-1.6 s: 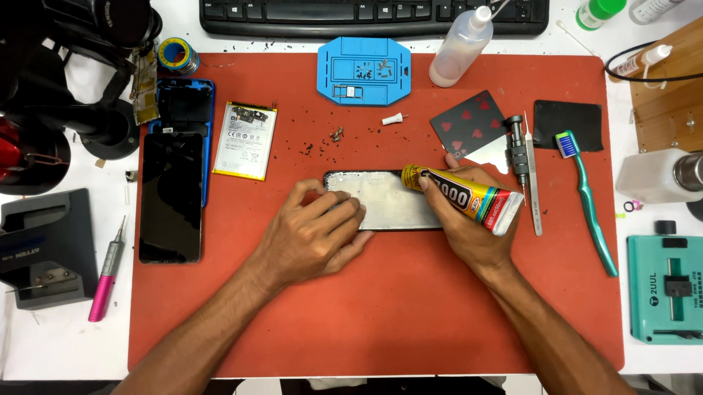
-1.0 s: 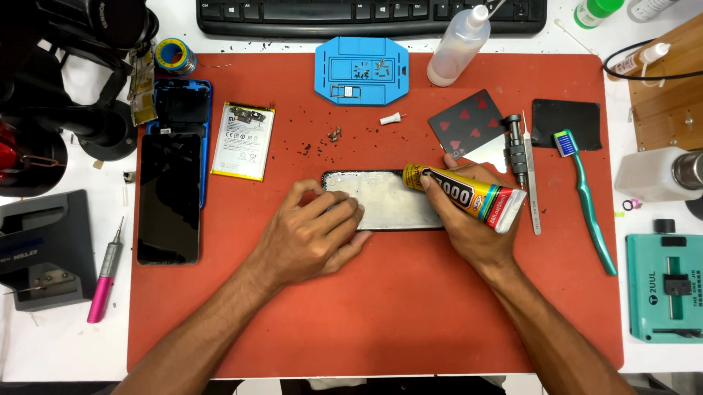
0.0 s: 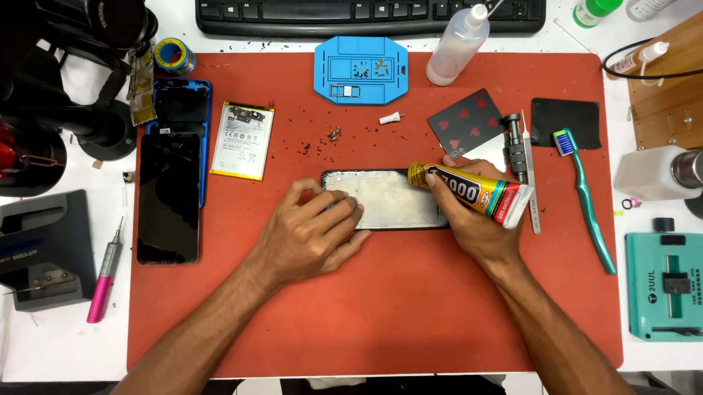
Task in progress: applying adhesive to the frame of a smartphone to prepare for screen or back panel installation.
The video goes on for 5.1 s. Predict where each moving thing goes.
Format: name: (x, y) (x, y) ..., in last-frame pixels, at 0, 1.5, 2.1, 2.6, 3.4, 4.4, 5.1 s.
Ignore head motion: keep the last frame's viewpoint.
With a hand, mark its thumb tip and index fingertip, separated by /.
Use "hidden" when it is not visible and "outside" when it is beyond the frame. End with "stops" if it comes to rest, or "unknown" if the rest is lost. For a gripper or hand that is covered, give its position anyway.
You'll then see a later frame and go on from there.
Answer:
yellow 7000 glue tube: (471, 191) (478, 192) (481, 192) (485, 192) (488, 194) (495, 194) (500, 193)
right hand: (430, 172)/(447, 179) (436, 175)/(451, 183) (442, 174)/(456, 182) (447, 174)/(463, 182) (449, 174)/(468, 183) (456, 172)/(475, 182) (460, 173)/(481, 183)

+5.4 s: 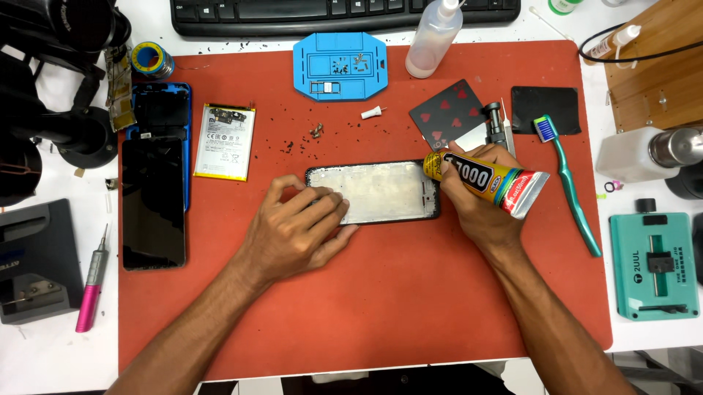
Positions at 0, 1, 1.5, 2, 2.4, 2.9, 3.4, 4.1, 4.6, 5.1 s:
yellow 7000 glue tube: (484, 180) (489, 179) (491, 179) (493, 178) (496, 179) (498, 180) (501, 182) (501, 184) (499, 190) (498, 194)
right hand: (446, 163)/(466, 174) (453, 162)/(470, 173) (451, 163)/(471, 178) (463, 160)/(478, 176) (465, 161)/(480, 175) (463, 162)/(480, 176) (464, 161)/(483, 174) (463, 163)/(481, 176) (461, 168)/(482, 181) (462, 168)/(482, 183)

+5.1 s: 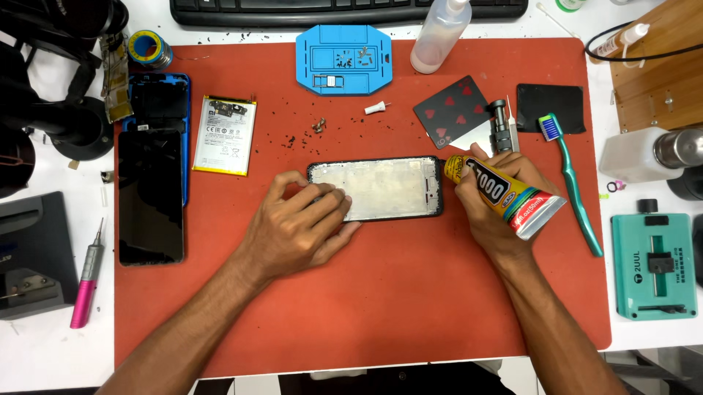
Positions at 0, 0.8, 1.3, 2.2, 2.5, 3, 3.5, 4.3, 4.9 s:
yellow 7000 glue tube: (502, 192) (500, 190) (487, 164) (465, 146) (455, 158) (448, 162) (451, 162) (445, 168) (447, 171)
silver phone frame with black rim: (375, 189) (374, 195) (365, 192) (386, 213) stops
left hand: (357, 219)/(350, 205) (300, 238)/(301, 128) (303, 232)/(299, 128) (386, 310)/(354, 169) (358, 262)/(337, 155) (342, 219)/(337, 156) (339, 219)/(343, 161) (337, 217)/(345, 165) (338, 220)/(349, 168)
right hand: (467, 165)/(487, 181) (456, 177)/(476, 187) (441, 162)/(461, 170) (423, 139)/(443, 143) (415, 149)/(433, 149) (406, 149)/(423, 149) (411, 148)/(427, 151) (407, 153)/(421, 154) (408, 151)/(423, 158)

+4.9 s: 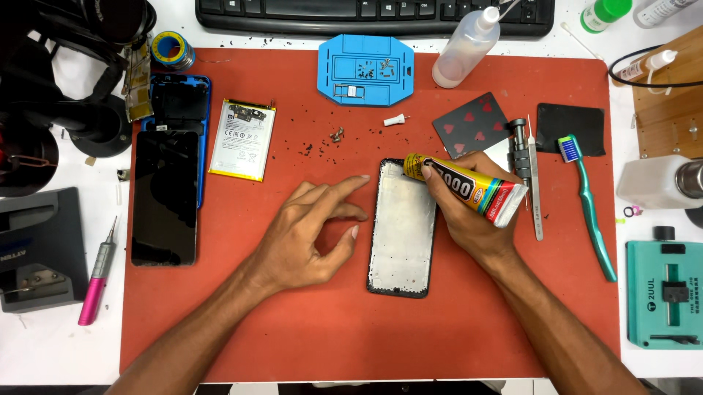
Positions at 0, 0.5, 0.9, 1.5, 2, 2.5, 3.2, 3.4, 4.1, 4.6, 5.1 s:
yellow 7000 glue tube: (466, 187) (468, 188) (469, 188) (471, 190) (475, 190) (477, 190) (481, 190) (482, 189) (487, 191) (490, 191) (494, 192)
left hand: (354, 231)/(369, 179) (355, 235)/(372, 184) (354, 234)/(370, 181) (357, 236)/(374, 182) (401, 306)/(406, 236) (402, 304)/(407, 235) (398, 312)/(405, 235) (407, 302)/(402, 235) (414, 315)/(404, 237) (411, 312)/(405, 236) (409, 310)/(405, 237)
right hand: (427, 164)/(441, 172) (432, 166)/(446, 174) (431, 166)/(446, 174) (435, 164)/(449, 176) (439, 165)/(454, 181) (439, 165)/(456, 181) (444, 166)/(462, 183) (444, 165)/(463, 184) (450, 166)/(469, 185) (453, 166)/(472, 183) (455, 168)/(475, 183)

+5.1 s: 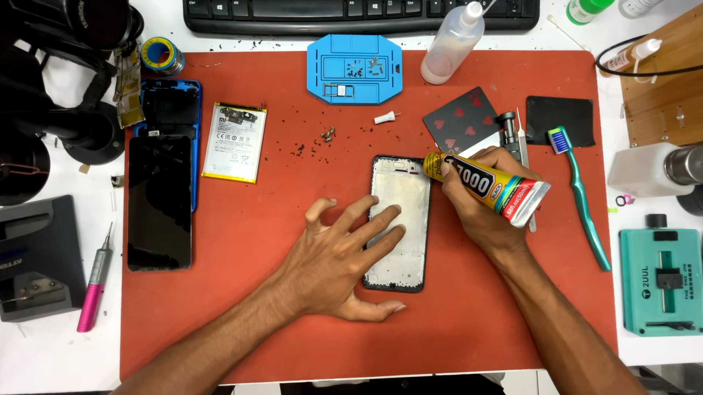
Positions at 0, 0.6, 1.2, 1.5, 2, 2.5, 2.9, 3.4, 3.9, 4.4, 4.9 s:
yellow 7000 glue tube: (485, 185) (491, 186) (493, 185) (495, 185) (498, 186) (493, 193) (491, 199) (510, 192) (507, 178) (494, 176) (463, 164)
left hand: (405, 305)/(399, 233) (406, 305)/(398, 232) (404, 302)/(398, 234) (404, 301)/(398, 234) (405, 301)/(397, 234) (405, 302)/(397, 234) (405, 303)/(397, 234) (405, 308)/(397, 234) (368, 247)/(358, 187) (348, 242)/(347, 178) (342, 225)/(321, 161)
right hand: (446, 163)/(466, 178) (452, 162)/(471, 180) (453, 162)/(474, 180) (456, 162)/(476, 179) (460, 162)/(480, 183) (456, 166)/(482, 183) (458, 170)/(483, 190) (467, 170)/(487, 180) (465, 173)/(488, 187) (452, 174)/(476, 183) (423, 171)/(440, 174)

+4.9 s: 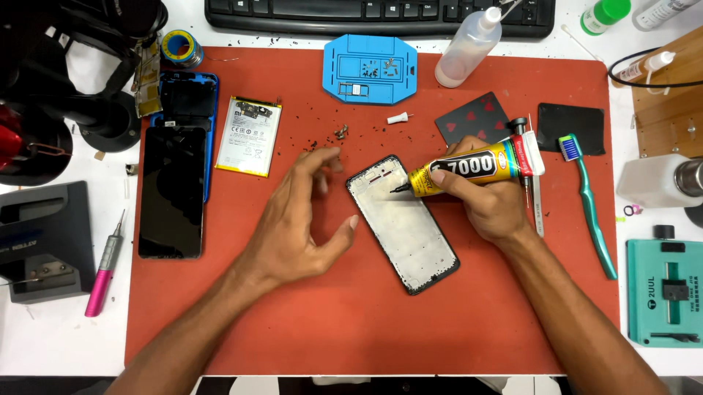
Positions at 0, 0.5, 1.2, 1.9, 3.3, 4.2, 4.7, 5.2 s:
yellow 7000 glue tube: (475, 166) (490, 182) (465, 167) (445, 196) (442, 207) (438, 212) (440, 212) (447, 209)
silver phone frame with black rim: (402, 225) (399, 227) (422, 228) (418, 229) stops
left hand: (353, 221)/(336, 157) (359, 236)/(360, 143) (399, 251)/(366, 170) (364, 235)/(360, 184) (360, 261)/(359, 189) (365, 253)/(364, 186) stops
right hand: (434, 171)/(451, 175) (446, 194)/(465, 195) (418, 182)/(441, 182) (403, 188)/(409, 183) (407, 194)/(412, 189) (404, 199)/(412, 194) (407, 198)/(416, 195) (409, 197)/(417, 192)

